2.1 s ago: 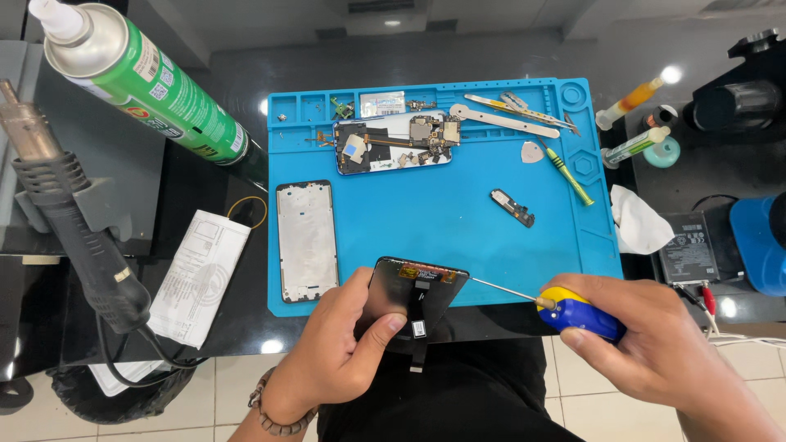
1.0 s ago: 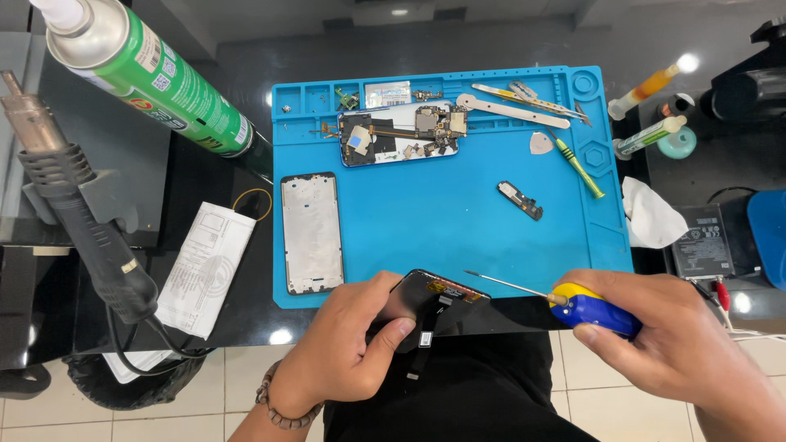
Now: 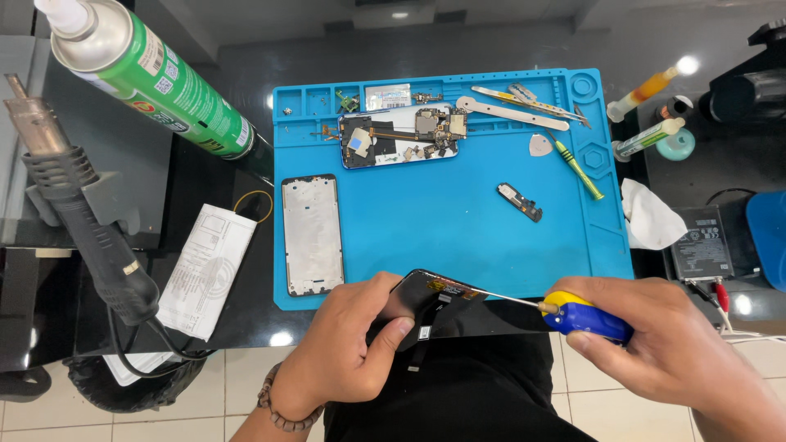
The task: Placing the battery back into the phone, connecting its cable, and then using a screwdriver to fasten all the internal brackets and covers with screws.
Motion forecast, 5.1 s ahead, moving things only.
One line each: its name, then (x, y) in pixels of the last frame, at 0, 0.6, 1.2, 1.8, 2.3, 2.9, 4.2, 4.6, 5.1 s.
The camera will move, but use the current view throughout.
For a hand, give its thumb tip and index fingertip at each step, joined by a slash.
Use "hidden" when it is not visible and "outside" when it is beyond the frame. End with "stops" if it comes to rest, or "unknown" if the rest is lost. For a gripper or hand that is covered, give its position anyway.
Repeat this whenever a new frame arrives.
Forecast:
phone display panel with flex cable: (420, 309) (420, 306) (387, 274) (395, 272) (395, 273) (395, 272) (397, 269) (407, 280) (420, 307)
blue and yellow rotary tool: (585, 317) (576, 316) (505, 245) (506, 229) (504, 228) (504, 228) (500, 232) (554, 259) (538, 291)
left hand: (411, 325)/(405, 326) (408, 328)/(405, 322) (390, 286)/(388, 283) (397, 285)/(389, 293) (397, 285)/(391, 290) (397, 285)/(391, 290) (396, 281)/(388, 295) (405, 294)/(400, 301) (416, 324)/(408, 333)
right hand: (571, 347)/(555, 303) (562, 342)/(543, 307) (491, 266)/(500, 230) (488, 272)/(503, 216) (484, 274)/(491, 208) (477, 274)/(493, 210) (488, 252)/(494, 219) (553, 281)/(543, 228) (527, 318)/(520, 270)

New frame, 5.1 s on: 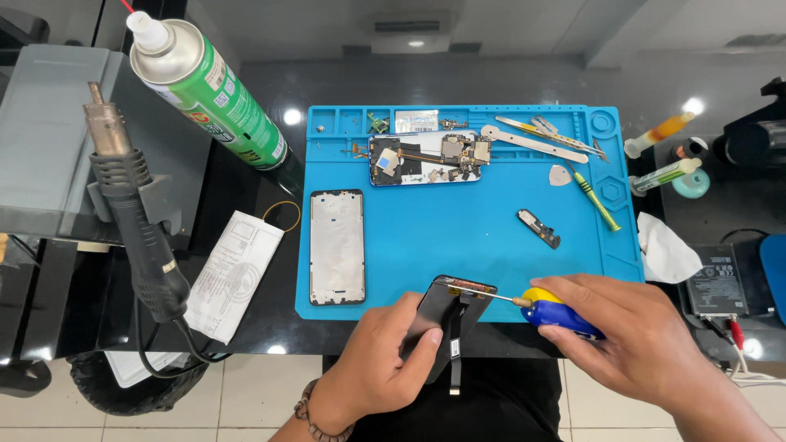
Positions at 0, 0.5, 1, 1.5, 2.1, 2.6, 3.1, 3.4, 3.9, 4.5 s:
phone display panel with flex cable: (442, 322) (444, 326) (442, 330) (441, 337) (444, 340) (441, 293) (382, 265) (376, 261) (376, 263) (396, 286)
blue and yellow rotary tool: (559, 313) (563, 310) (565, 310) (567, 313) (568, 308) (544, 284) (520, 347) (529, 357) stops
left hand: (438, 338)/(429, 346) (438, 340)/(422, 350) (435, 343)/(405, 352) (432, 349)/(397, 353) (436, 357)/(414, 363) (362, 316)/(379, 242) (366, 259)/(370, 231) (360, 257)/(360, 225) (357, 262)/(350, 223) (381, 287)/(381, 249)
right hand: (546, 339)/(541, 291) (551, 336)/(548, 288) (552, 333)/(547, 288) (553, 337)/(549, 289) (557, 335)/(540, 285) (514, 294)/(528, 264) (510, 369)/(495, 326) (521, 379)/(504, 335) (524, 370)/(505, 334) (523, 365)/(507, 334)

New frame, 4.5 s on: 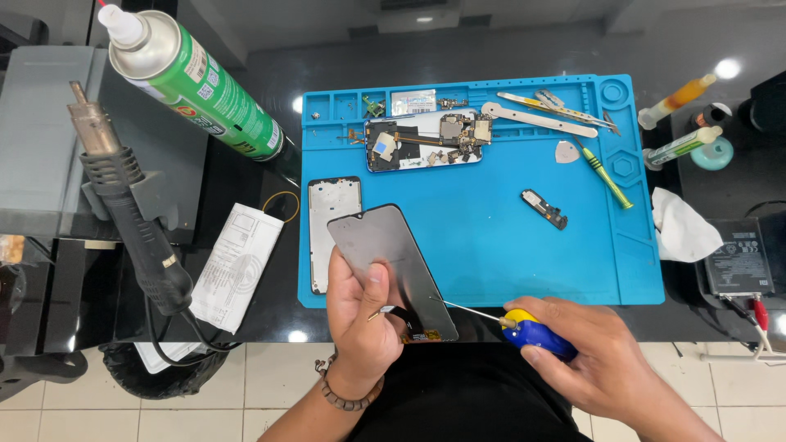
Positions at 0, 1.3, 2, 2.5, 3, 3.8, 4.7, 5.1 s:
phone display panel with flex cable: (393, 273) (403, 293) (407, 296) (411, 301) (418, 308) (441, 328) (439, 322) (447, 327)
blue and yellow rotary tool: (537, 335) (512, 333) (508, 327) (506, 323) (512, 316) (553, 306) (608, 322) (616, 327)
left hand: (377, 274)/(377, 236) (383, 291)/(382, 245) (390, 296)/(394, 255) (397, 300)/(401, 263) (402, 305)/(405, 260) (431, 334)/(426, 339) (431, 330)/(417, 337) (438, 336)/(436, 337)
right hand: (527, 349)/(511, 318) (506, 348)/(490, 315) (500, 342)/(486, 308) (498, 338)/(484, 303) (507, 330)/(492, 295) (546, 319)/(532, 285) (595, 347)/(587, 293) (600, 354)/(594, 298)

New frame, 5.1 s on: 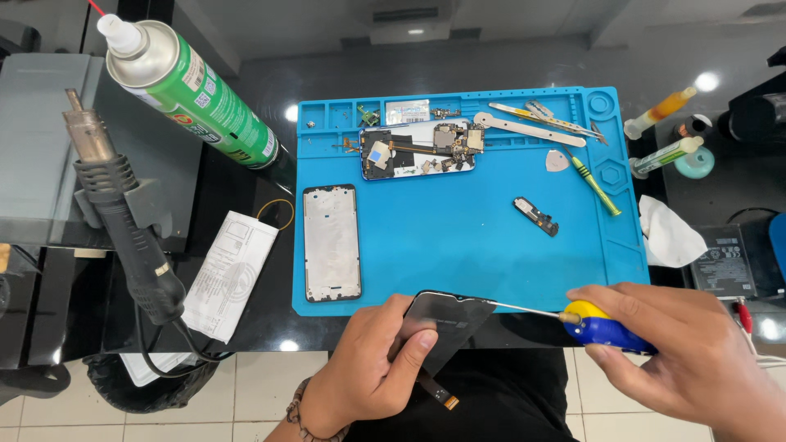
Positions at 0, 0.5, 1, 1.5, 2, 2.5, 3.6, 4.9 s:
phone display panel with flex cable: (440, 331) (439, 329) (444, 331) (447, 337) (280, 237) (325, 109) (314, 88) (314, 88)
blue and yellow rotary tool: (604, 329) (601, 324) (596, 324) (579, 322) (541, 283) (531, 282) (528, 278) (486, 214)
silver phone frame with black rim: (332, 243) (332, 243) (332, 243) (332, 243) (332, 243) (332, 243) (331, 241) (306, 91)
left hand: (431, 340)/(429, 341) (429, 338)/(412, 349) (435, 342)/(421, 348) (441, 346)/(419, 358) (260, 224)/(278, 206) (310, 76)/(295, 60) (357, 254)/(299, 213) (258, 139)/(315, 68)
right hand: (589, 357)/(582, 301) (587, 352)/(578, 297) (583, 346)/(574, 299) (566, 343)/(558, 294) (527, 288)/(541, 259) (510, 291)/(529, 257) (509, 286)/(524, 254) (477, 229)/(469, 200)

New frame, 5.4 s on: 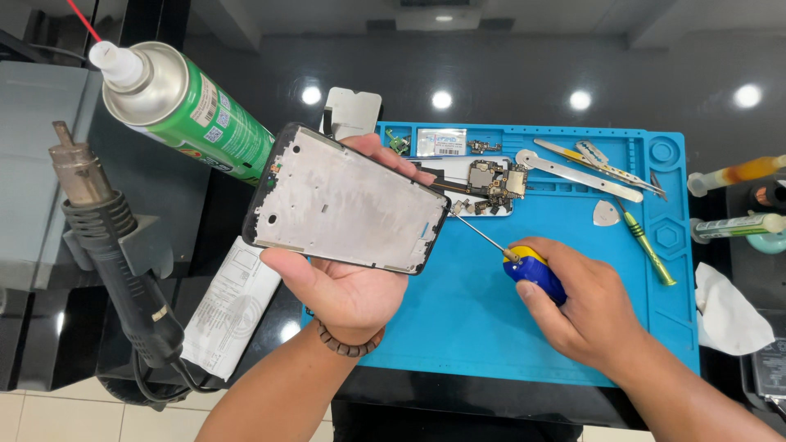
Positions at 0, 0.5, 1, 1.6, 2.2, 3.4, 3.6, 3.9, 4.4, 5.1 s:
blue and yellow rotary tool: (534, 274) (542, 273) (547, 273) (553, 268) (580, 250) (620, 227) (624, 224) (621, 219) (629, 203) (606, 194)
silver phone frame with black rim: (346, 200) (360, 198) (400, 208) (441, 228) (473, 241) (372, 166) (377, 131) (365, 116) (357, 128) (348, 144)
left hand: (269, 261)/(361, 155) (273, 225)/(371, 136) (324, 223)/(418, 154) (383, 233)/(460, 176) (433, 226)/(513, 195) (401, 151)/(337, 89) (421, 144)/(345, 69) (391, 144)/(331, 82) (429, 151)/(396, 103) (486, 201)/(495, 174)
right hand: (522, 293)/(517, 255) (531, 293)/(523, 258) (536, 291)/(531, 254) (544, 286)/(541, 246) (573, 267)/(575, 228) (610, 236)/(636, 194) (612, 233)/(639, 193) (606, 230)/(637, 193) (618, 216)/(650, 182) (601, 218)/(630, 177)

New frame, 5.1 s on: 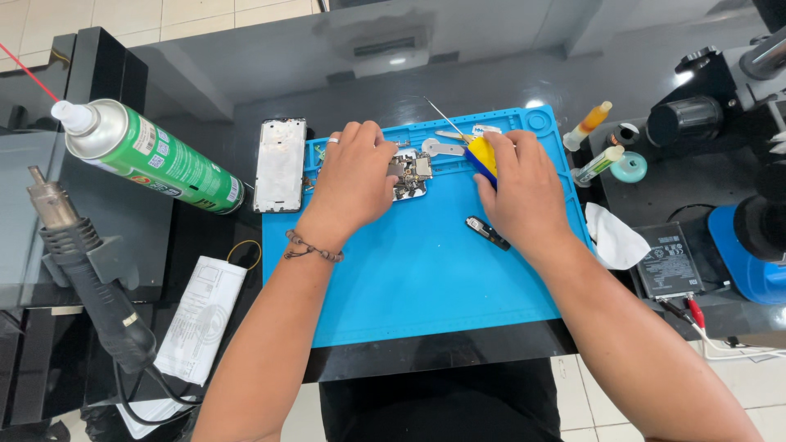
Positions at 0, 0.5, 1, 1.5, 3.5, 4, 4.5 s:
blue and yellow rotary tool: (484, 161) (480, 164) (480, 166) (484, 164) (527, 178) stops
left hand: (392, 185)/(394, 162) (395, 189)/(392, 166) (394, 189)/(388, 164) (385, 165)/(386, 166) unknown
right hand: (484, 180)/(491, 142) (480, 183)/(487, 144) (477, 185)/(484, 144) (478, 176)/(489, 140) (670, 355)/(682, 342) (698, 350)/(695, 340) (709, 390)/(697, 396)

